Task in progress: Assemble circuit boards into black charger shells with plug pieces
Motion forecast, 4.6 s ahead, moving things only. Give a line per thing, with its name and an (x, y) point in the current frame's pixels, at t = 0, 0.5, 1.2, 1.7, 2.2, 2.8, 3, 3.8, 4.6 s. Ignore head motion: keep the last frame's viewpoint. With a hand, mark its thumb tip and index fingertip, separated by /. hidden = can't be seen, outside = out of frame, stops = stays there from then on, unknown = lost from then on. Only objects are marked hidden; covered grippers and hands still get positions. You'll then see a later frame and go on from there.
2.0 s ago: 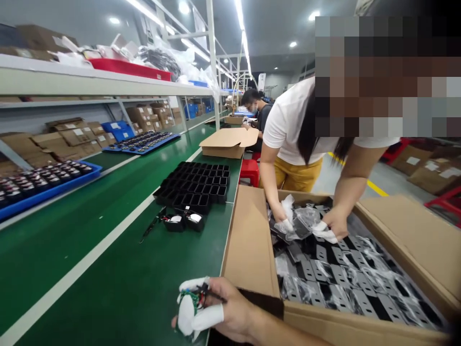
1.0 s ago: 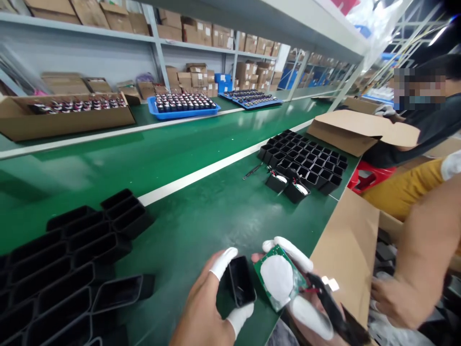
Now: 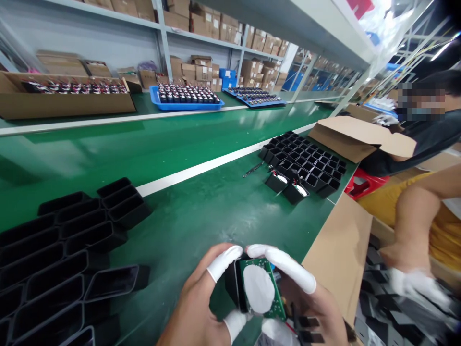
green circuit board with white pad and black plug piece: (261, 288) (285, 252) (283, 268) (286, 296) (266, 294) (260, 295) (258, 295) stops
black charger shell: (236, 284) (239, 273) (239, 274) (244, 281) (239, 286) (240, 290) (238, 290) stops
left hand: (236, 303)/(239, 253) (237, 291)/(232, 246) (239, 293)/(234, 247) (246, 302)/(238, 252) (248, 310)/(241, 255) (245, 308)/(246, 256) (246, 309)/(247, 254) (249, 313)/(246, 254) (250, 312)/(247, 255)
right hand: (279, 340)/(275, 262) (309, 253)/(292, 241) (302, 288)/(291, 233) (299, 336)/(301, 235) (287, 342)/(291, 272) (271, 340)/(267, 272) (268, 337)/(265, 271) (269, 339)/(266, 273) (264, 345)/(259, 274)

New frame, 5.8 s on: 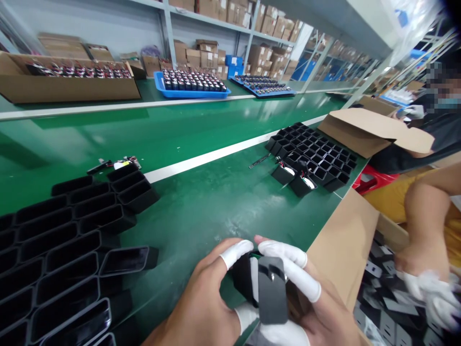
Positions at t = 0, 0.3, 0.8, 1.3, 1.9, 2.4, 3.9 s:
green circuit board with white pad and black plug piece: (261, 282) (271, 287) (278, 284) (277, 281) (273, 279) (268, 276) (261, 285)
left hand: (255, 302)/(256, 249) (255, 305)/(258, 247) (257, 303)/(255, 242) (253, 281)/(252, 243) (236, 246)/(246, 244) (244, 277)/(246, 244) (257, 303)/(259, 251)
right hand: (272, 329)/(270, 259) (293, 336)/(284, 263) (305, 335)/(293, 259) (297, 330)/(295, 254) (285, 327)/(294, 253) (276, 315)/(284, 252) (268, 278)/(269, 238)

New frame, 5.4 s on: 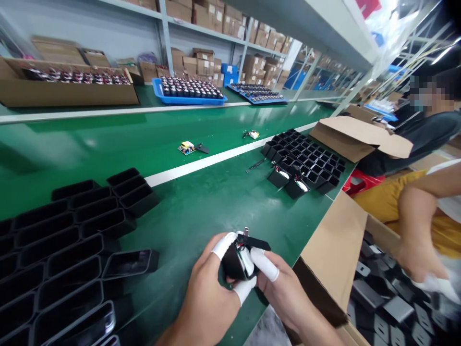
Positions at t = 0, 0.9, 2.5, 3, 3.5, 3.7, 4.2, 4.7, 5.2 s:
black charger shell: (235, 261) (262, 262) hidden hidden hidden hidden hidden hidden hidden
green circuit board with white pad, yellow transformer and black plug piece: (187, 148) (187, 148) (215, 126) (213, 172) hidden hidden (283, 288) (258, 267) (260, 270)
black charger shell: hidden hidden hidden outside outside outside outside (144, 302) (191, 271)
left hand: (241, 271)/(241, 235) (256, 273)/(250, 237) unknown
right hand: (251, 249)/(234, 252) (268, 252)/(257, 248) (227, 129)/(229, 135) unknown

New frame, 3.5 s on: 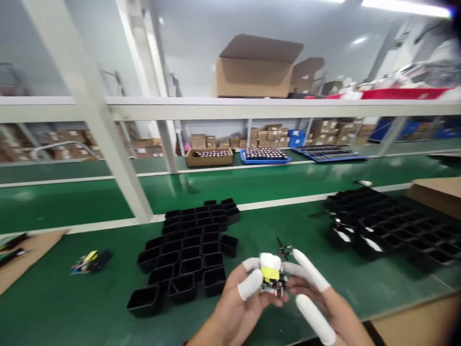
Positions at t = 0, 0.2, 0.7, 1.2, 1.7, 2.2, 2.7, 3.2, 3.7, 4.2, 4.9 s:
green circuit board with white pad, yellow transformer and black plug piece: (272, 273) (290, 274) (310, 244) (300, 238) (300, 237) (294, 236) (294, 232) (287, 232) (284, 235) (284, 245) (281, 249)
black charger shell: (215, 281) (215, 281) (228, 266) (240, 254) (263, 251) (271, 269) (276, 282) (276, 274) (270, 268) (268, 266) (267, 265)
left hand: (267, 271)/(276, 264) (296, 299)/(277, 269) (219, 269)/(232, 278) (238, 260)/(239, 248) (261, 255)/(261, 252) (270, 278)/(263, 251) (266, 301)/(261, 281) (276, 276)/(277, 265) (279, 282)/(268, 243) (286, 288)/(274, 246) (283, 282)/(273, 243)

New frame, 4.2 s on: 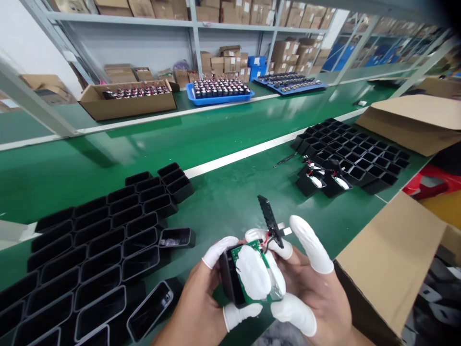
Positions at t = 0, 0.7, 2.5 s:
green circuit board with white pad, yellow transformer and black plug piece: (255, 273) (249, 273) (245, 281)
left hand: (259, 309)/(237, 244) (254, 297)/(234, 242) (256, 310)/(236, 244)
right hand: (285, 301)/(299, 231) (268, 313)/(293, 232) (272, 256)/(251, 235)

